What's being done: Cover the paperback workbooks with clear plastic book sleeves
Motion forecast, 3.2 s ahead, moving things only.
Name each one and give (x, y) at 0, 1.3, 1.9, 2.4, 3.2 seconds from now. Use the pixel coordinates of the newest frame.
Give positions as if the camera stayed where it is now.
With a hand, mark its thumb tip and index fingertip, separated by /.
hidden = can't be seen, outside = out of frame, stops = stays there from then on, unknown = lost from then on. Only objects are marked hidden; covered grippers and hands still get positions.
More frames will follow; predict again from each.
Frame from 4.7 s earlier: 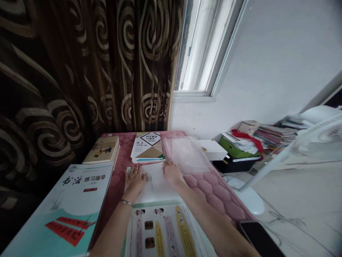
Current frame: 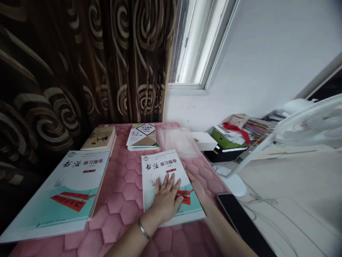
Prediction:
white and teal calligraphy workbook: (168, 186) (152, 190) stops
clear plastic book sleeve: (168, 186) (152, 190) stops
left hand: (182, 197)/(180, 180) (131, 182)/(134, 175) (146, 170)/(143, 160) (140, 170)/(138, 161) (146, 207)/(149, 189)

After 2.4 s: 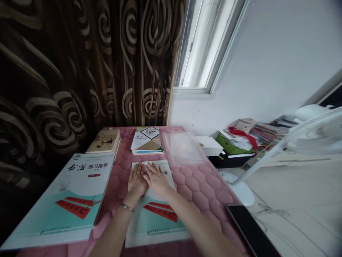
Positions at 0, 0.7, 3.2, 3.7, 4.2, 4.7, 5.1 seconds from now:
white and teal calligraphy workbook: (155, 200) (156, 198) (160, 194) (157, 181) (159, 197) stops
clear plastic book sleeve: (155, 200) (156, 198) (160, 195) (157, 181) (159, 197) stops
left hand: (145, 176)/(143, 166) (151, 216)/(155, 197) (140, 199)/(140, 185) (131, 163)/(137, 165) unknown
right hand: (147, 175)/(148, 167) (160, 171)/(163, 163) unknown

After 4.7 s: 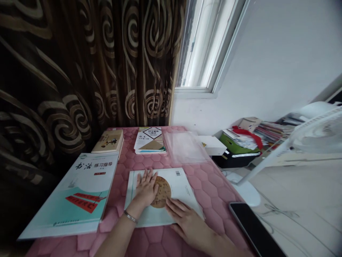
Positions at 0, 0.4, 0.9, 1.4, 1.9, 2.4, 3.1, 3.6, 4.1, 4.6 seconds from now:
clear plastic book sleeve: (162, 195) (162, 195) (161, 196) (154, 181) (153, 153) (153, 154) (156, 154) stops
left hand: (155, 184)/(157, 173) (155, 201)/(158, 188) (142, 222)/(150, 214) (146, 215)/(154, 208) (160, 224)/(162, 209) (161, 225)/(162, 209) (155, 221)/(164, 208) (154, 221)/(163, 210) (154, 210)/(159, 205) (166, 228)/(163, 209)
right hand: (173, 227)/(163, 208) (176, 222)/(166, 213) (177, 220)/(169, 216) (175, 181)/(173, 185) (164, 140)/(161, 142) (162, 144)/(159, 142) (183, 209)/(177, 202) (185, 225)/(179, 213) (185, 192)/(183, 200) (176, 160)/(176, 164)

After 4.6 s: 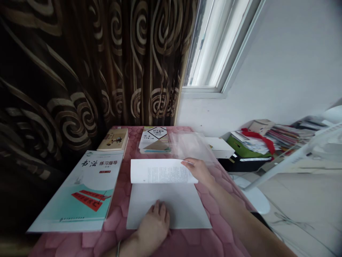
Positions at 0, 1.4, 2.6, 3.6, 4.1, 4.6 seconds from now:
white and teal calligraphy workbook: (166, 191) (169, 207) (170, 209) (169, 214) (169, 212) (168, 204)
clear plastic book sleeve: (160, 152) (160, 152) (161, 162) (159, 166) (160, 164) (158, 158)
left hand: (170, 230)/(167, 211) (139, 183)/(136, 184) (139, 171)/(140, 164) (138, 173)/(138, 168) (139, 174)/(139, 169) (141, 174)/(139, 169)
right hand: (182, 162)/(182, 165) (196, 182)/(195, 186) (146, 202)/(144, 180) (145, 204)/(140, 188) (146, 201)/(141, 184) (161, 181)/(159, 169)

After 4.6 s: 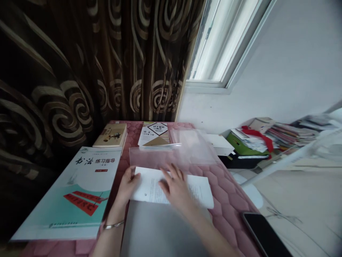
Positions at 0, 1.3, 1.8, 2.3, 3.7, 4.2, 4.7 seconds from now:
right hand: (161, 181)/(160, 169) (194, 168)/(194, 165) (192, 171)/(192, 166) unknown

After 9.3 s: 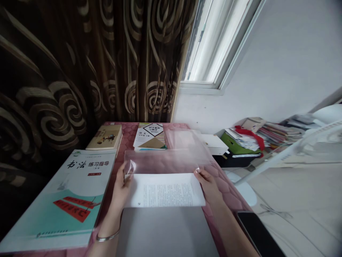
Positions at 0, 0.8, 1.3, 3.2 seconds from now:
clear plastic book sleeve: (159, 161) (158, 165) (159, 172) (158, 175)
left hand: (131, 174)/(126, 162) (136, 176)/(134, 166) (135, 184)/(135, 171) (174, 187)/(175, 186)

